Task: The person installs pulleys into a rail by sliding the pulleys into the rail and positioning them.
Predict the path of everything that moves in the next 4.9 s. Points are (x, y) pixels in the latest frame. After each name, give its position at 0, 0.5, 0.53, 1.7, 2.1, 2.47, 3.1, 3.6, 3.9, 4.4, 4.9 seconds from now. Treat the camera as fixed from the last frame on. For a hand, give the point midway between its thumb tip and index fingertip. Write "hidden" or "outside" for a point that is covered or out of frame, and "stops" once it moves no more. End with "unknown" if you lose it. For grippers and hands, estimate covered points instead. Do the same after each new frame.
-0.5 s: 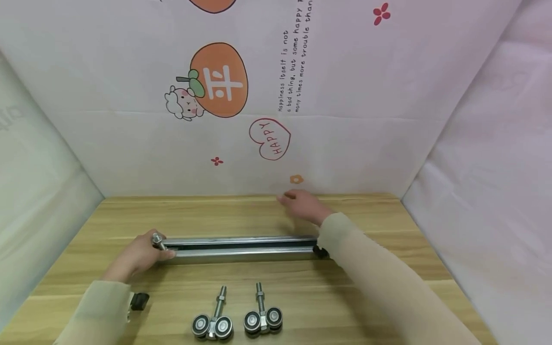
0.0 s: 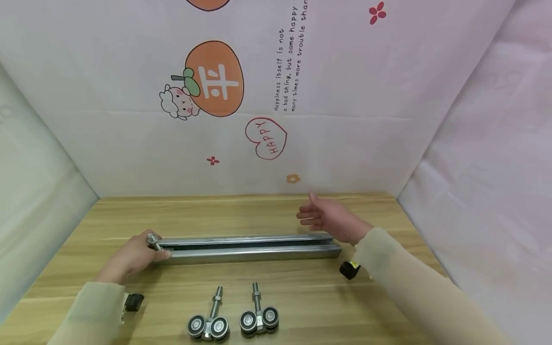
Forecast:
right hand: (308, 203) (305, 232) (303, 235) (289, 278) (285, 276) (277, 275) (270, 279) (265, 282) (262, 283) (262, 288) (270, 284)

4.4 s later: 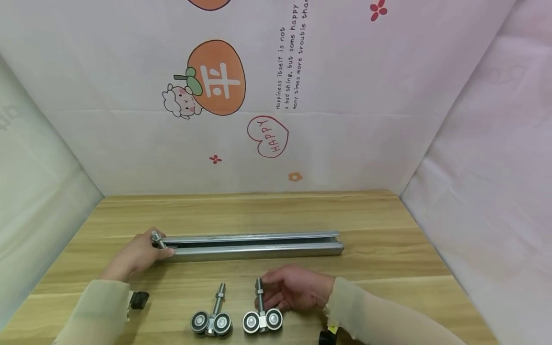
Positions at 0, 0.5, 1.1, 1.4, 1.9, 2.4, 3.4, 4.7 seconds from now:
metal four-wheel pulley with bolt: (262, 313) (267, 308) (270, 309) (272, 310) (274, 309) (282, 307) (298, 293) (300, 291)
right hand: (264, 285) (272, 280) (271, 283) (273, 281) (277, 278) (284, 276) (299, 270) (302, 283)

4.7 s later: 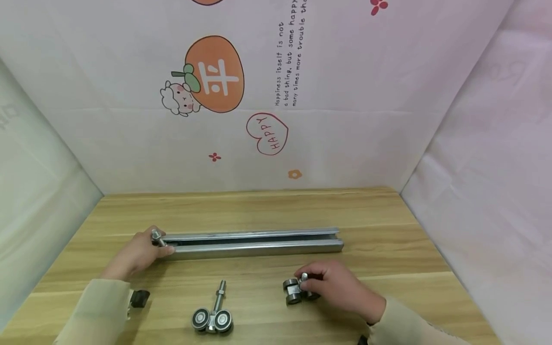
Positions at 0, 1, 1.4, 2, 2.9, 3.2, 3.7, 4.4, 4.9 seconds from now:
metal four-wheel pulley with bolt: (300, 288) (337, 271) (357, 263) (372, 251) (365, 240) (362, 238) (357, 236) (354, 236) (351, 237)
right hand: (302, 281) (341, 258) (361, 248) (376, 236) (372, 224) (369, 223) (363, 222) (359, 223) (356, 225)

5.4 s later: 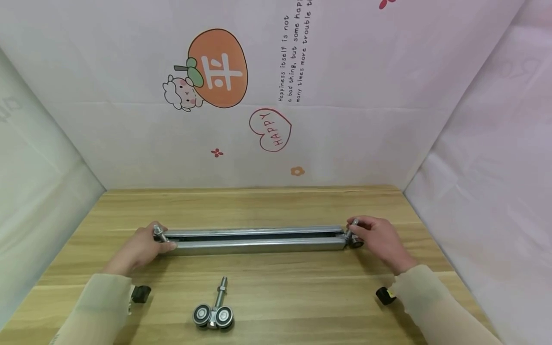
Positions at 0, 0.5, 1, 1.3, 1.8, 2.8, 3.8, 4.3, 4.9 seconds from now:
metal four-wheel pulley with bolt: (351, 237) (346, 236) (344, 235) (341, 235) (332, 232) (306, 232) (272, 232) stops
right hand: (355, 224) (349, 225) (346, 225) (343, 226) (335, 227) (307, 228) (274, 229) (270, 229) (270, 229)

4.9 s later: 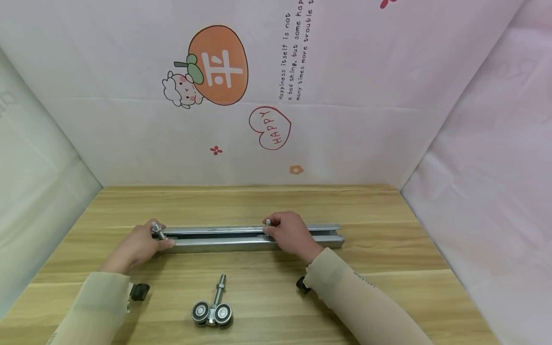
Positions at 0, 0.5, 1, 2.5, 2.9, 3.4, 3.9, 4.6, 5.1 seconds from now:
right hand: (269, 227) (267, 227) (271, 214) (241, 251) (238, 263) (236, 264) (234, 265) (233, 267) (230, 271)

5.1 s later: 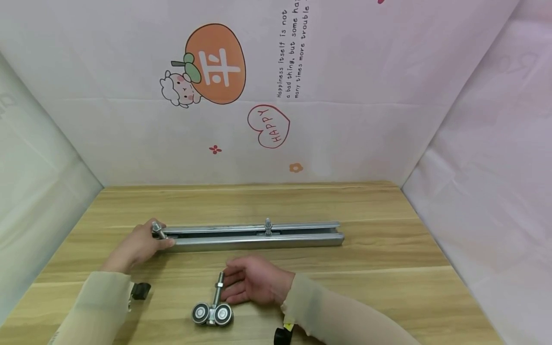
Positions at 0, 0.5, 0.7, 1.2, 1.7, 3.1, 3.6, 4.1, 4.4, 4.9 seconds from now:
metal four-wheel pulley with bolt: (214, 309) (214, 309) (213, 309) (213, 313) (221, 311) (245, 284) (246, 287) (246, 287) (251, 280) (279, 268)
right hand: (230, 269) (227, 272) (226, 276) (222, 283) (226, 279) (245, 268) (249, 280) (246, 278) (251, 269) (283, 254)

